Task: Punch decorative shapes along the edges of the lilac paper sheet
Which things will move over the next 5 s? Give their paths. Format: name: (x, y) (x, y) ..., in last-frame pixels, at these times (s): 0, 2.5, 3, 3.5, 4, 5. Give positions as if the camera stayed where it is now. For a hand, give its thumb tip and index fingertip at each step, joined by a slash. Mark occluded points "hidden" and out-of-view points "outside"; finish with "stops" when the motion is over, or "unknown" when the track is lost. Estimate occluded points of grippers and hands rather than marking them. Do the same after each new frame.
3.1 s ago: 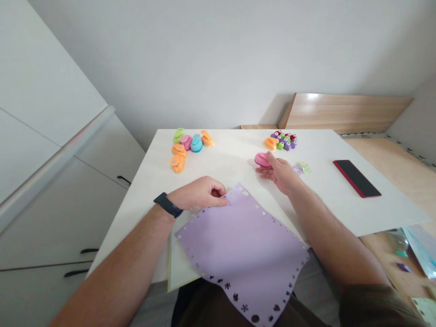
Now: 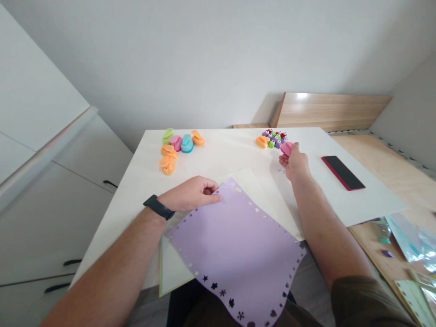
lilac paper sheet: (237, 249) (236, 246) (236, 246) (236, 244) (234, 245) (234, 237)
pink craft punch: (287, 149) (288, 149) (297, 145) (286, 151) (293, 147) (272, 141)
right hand: (296, 143)/(288, 149) (296, 142)/(288, 149) (309, 139)/(296, 146) (294, 143)/(286, 151) (304, 141)/(292, 149) (279, 131)/(272, 142)

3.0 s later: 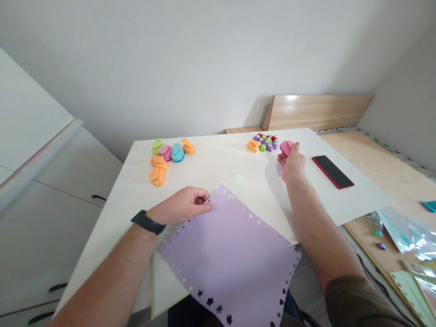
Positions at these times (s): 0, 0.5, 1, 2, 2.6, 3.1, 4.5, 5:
lilac paper sheet: (230, 256) (229, 254) (228, 255) (228, 248) (228, 240) (228, 238) (221, 194) (220, 192)
pink craft punch: (286, 148) (277, 154) (282, 150) (261, 146) (263, 152) (270, 153) (254, 160) (255, 161)
left hand: (215, 208)/(204, 210) (216, 207)/(202, 209) (215, 207)/(203, 210) (214, 203)/(201, 205) (213, 195)/(206, 199) (212, 192)/(206, 197) (189, 170)/(189, 170) (188, 169)/(188, 165)
right hand: (297, 142)/(286, 149) (284, 146)/(277, 154) (292, 144)/(282, 152) (267, 136)/(262, 147) (267, 144)/(261, 154) (269, 144)/(264, 154) (256, 153)/(258, 160) (260, 150)/(261, 161)

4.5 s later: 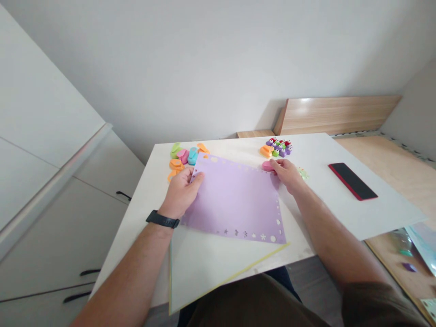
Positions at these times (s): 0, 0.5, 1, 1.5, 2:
lilac paper sheet: (235, 198) (234, 197) (233, 181) (234, 171) (239, 162)
left hand: (205, 174)/(205, 174) (205, 173)/(204, 169) (196, 167)/(195, 162) (191, 164)/(194, 169) (193, 164)/(197, 172)

